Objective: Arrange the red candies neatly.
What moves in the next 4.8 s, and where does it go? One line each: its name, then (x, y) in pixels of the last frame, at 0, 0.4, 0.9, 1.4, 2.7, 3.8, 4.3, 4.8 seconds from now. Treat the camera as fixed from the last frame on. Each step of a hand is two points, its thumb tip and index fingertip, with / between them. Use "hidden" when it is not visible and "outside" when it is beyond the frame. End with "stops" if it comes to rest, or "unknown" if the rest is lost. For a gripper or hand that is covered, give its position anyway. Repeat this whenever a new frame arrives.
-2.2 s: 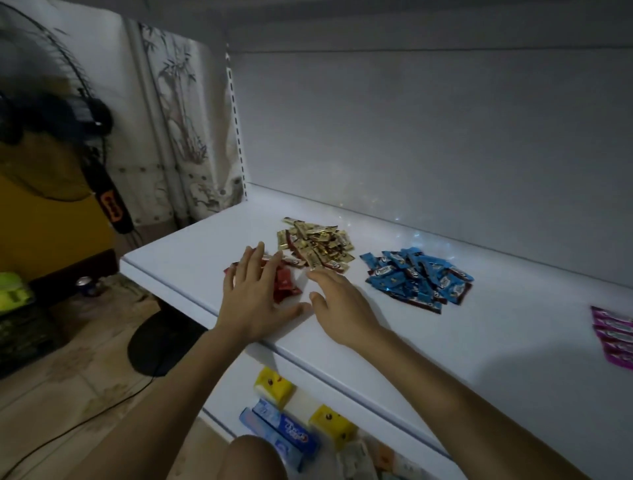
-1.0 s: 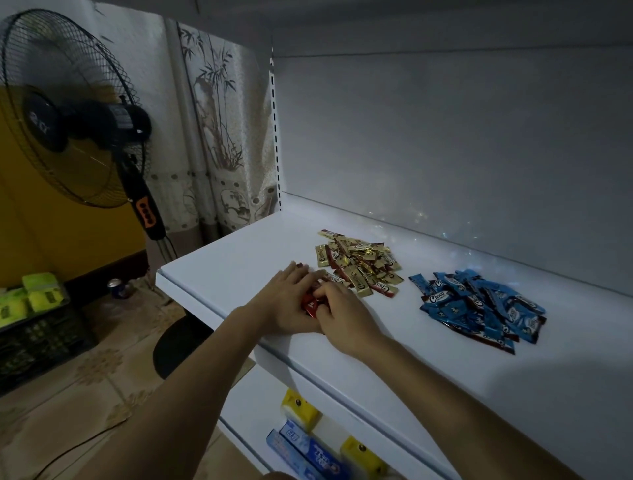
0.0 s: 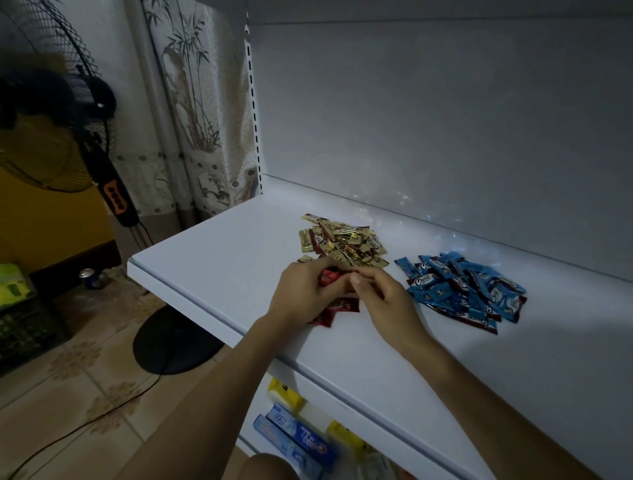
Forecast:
bunch of red candies: (330, 277) (313, 255) (396, 267) (559, 324) (563, 342) (565, 345) (554, 340) (558, 342)
red Choco candy: (345, 305) (345, 305) (498, 338) outside (614, 368) outside stops
red Choco candy: hidden hidden hidden hidden hidden (580, 335) (610, 358) (614, 370)
left hand: (352, 273)/(346, 273) (316, 241)/(316, 260) (400, 252)/(402, 269) (577, 320)/(578, 331) (586, 342)/(569, 346) (599, 366)/(594, 344) (583, 350)/(567, 331) (587, 353)/(575, 337)
right hand: (353, 276)/(347, 268) (308, 319)/(328, 276) (436, 282)/(425, 277) outside outside/(629, 392) (606, 340)/(600, 345) outside/(627, 349) (603, 366)/(593, 351)

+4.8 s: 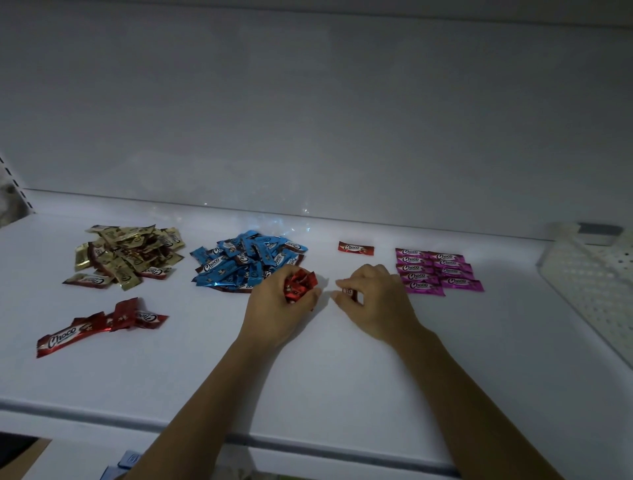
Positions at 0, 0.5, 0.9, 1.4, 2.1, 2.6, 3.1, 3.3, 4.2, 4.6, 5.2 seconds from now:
red Choco candy: (350, 292) (341, 287) (334, 278) (345, 253) (351, 254) stops
red Choco candy: hidden hidden hidden hidden hidden (336, 265) (343, 285) (339, 285) (350, 283) (352, 266) (358, 264)
left hand: (319, 287)/(309, 277) (319, 285)/(310, 279) (319, 284)/(310, 279) (318, 282)/(310, 274) (319, 283)/(309, 262) (312, 284)/(308, 278) (313, 281)/(308, 278) (314, 280)/(308, 277) (312, 277)/(307, 273) (313, 276)/(306, 272) (313, 270)/(305, 288)
right hand: (334, 292)/(338, 283) (361, 287)/(356, 271) (330, 287)/(329, 261) (335, 268)/(343, 239) (325, 245)/(323, 250) (356, 257)/(349, 262) (377, 275)/(357, 262) (353, 274)/(352, 265) (353, 284)/(352, 278) (347, 287)/(354, 274) (317, 295)/(313, 283)

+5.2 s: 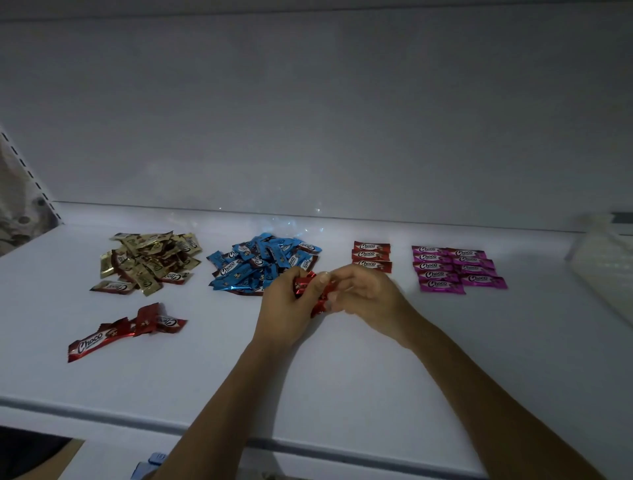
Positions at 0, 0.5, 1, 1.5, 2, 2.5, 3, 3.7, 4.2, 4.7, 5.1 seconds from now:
bunch of red candies: (311, 289) (306, 285) (309, 285) (306, 283) (306, 284) (308, 285) (307, 284) (309, 286) (315, 287) (303, 277) (295, 275)
red Choco candy: hidden (336, 268) (335, 286) (352, 293) (358, 288) (352, 292) (353, 295) (369, 272) hidden hidden hidden
red Choco candy: hidden hidden hidden hidden hidden hidden hidden hidden (326, 292) (336, 272) (334, 278)
left hand: (327, 272)/(319, 290) (333, 283)/(327, 284) (327, 283)/(321, 291) (324, 277)/(318, 287) (326, 277)/(320, 286) (326, 277)/(321, 286) (325, 277)/(322, 286) (324, 273)/(322, 282) (309, 264)/(318, 292) (323, 272)/(324, 281) (314, 279)/(319, 286)
right hand: (331, 297)/(327, 285) (351, 274)/(349, 278) (386, 258)/(378, 257) (338, 301)/(346, 296) (376, 268)/(364, 256) (358, 280)/(354, 275) (351, 297)/(349, 289) (366, 279)/(367, 271) (332, 287)/(335, 272) (352, 283)/(351, 274) (354, 276)/(349, 266)

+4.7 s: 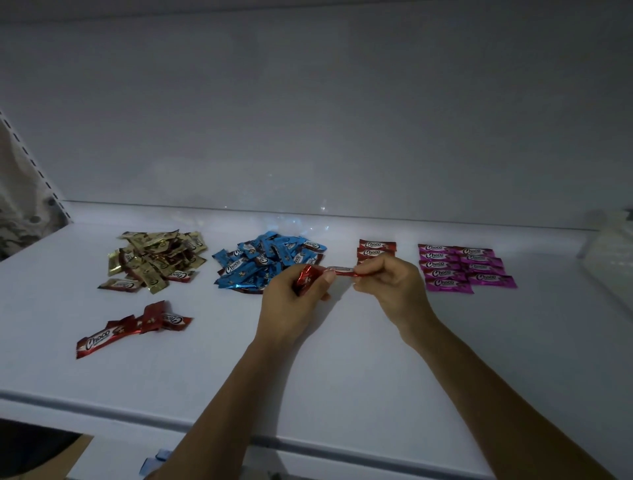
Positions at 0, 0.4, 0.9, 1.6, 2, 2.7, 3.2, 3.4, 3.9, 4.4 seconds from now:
bunch of red candies: (308, 276) (299, 274) (306, 277) (318, 289) (311, 278) (308, 275) (311, 301) hidden hidden hidden
red Choco candy: (341, 271) (339, 278) (362, 283) hidden hidden (378, 284) stops
red Choco candy: hidden hidden hidden (346, 293) (347, 280) (373, 293) hidden hidden hidden (380, 295)
red Choco candy: hidden hidden hidden hidden hidden hidden (326, 290) (338, 286) (376, 292) (386, 318)
left hand: (328, 271)/(329, 281) (318, 278)/(323, 285) (324, 269)/(325, 295) (343, 289)/(339, 301) (328, 268)/(334, 288) (309, 273)/(319, 273) (301, 261)/(327, 259) (330, 273)/(340, 277) (384, 304)/(368, 273) (365, 299)/(357, 299)
right hand: (357, 283)/(356, 273) (359, 275)/(354, 266) (350, 289)/(359, 279) (347, 270)/(346, 284) (363, 273)/(358, 276) (388, 275)/(391, 285) (340, 283)/(338, 276) (338, 286)/(337, 288) (390, 285)/(390, 276) (395, 312)/(398, 302)

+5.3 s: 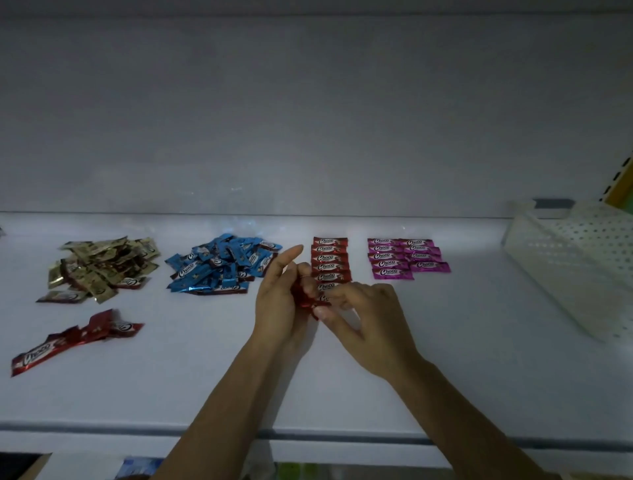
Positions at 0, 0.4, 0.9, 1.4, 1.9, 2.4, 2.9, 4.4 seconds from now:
small bunch of red candies: (77, 336) (77, 336) (77, 336) (77, 336) (77, 336) (77, 336) (77, 336) (224, 269)
red Choco candy: (309, 301) (321, 304) (334, 296) (329, 318) (332, 313) stops
left hand: (295, 265)/(305, 247) (310, 263)/(327, 246) (320, 293)/(329, 277) (300, 290)/(300, 273) (328, 303)/(317, 285) (246, 315)/(250, 305) (122, 344)/(57, 304) (234, 245)/(246, 246)
right hand: (315, 305)/(320, 297) (316, 319)/(317, 294) (347, 284)/(342, 295) (342, 303)/(350, 305) (346, 305)/(348, 298) (295, 304)/(288, 299) (135, 331)/(113, 305) (236, 266)/(240, 252)

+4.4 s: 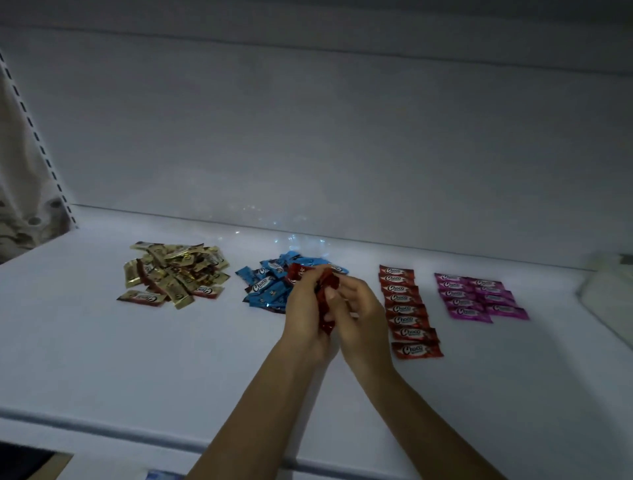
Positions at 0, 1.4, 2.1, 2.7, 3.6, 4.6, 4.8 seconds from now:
small bunch of red candies: (321, 292) (386, 344) (387, 349) (402, 396) (371, 356) (403, 393) (402, 393)
red Choco candy: hidden hidden hidden (423, 375) (426, 379) (456, 390) (456, 390)
left hand: (330, 268)/(339, 270) (393, 332)/(400, 341) (397, 337)/(400, 345) (445, 390)/(430, 358) (374, 336)/(387, 327) (437, 385)/(439, 383) (429, 367)/(439, 371)
right hand: (329, 289)/(331, 275) (445, 353)/(443, 340) (442, 382)/(433, 373) (435, 365)/(431, 374) (440, 363)/(460, 375) (466, 401)/(468, 385) (478, 405)/(471, 385)

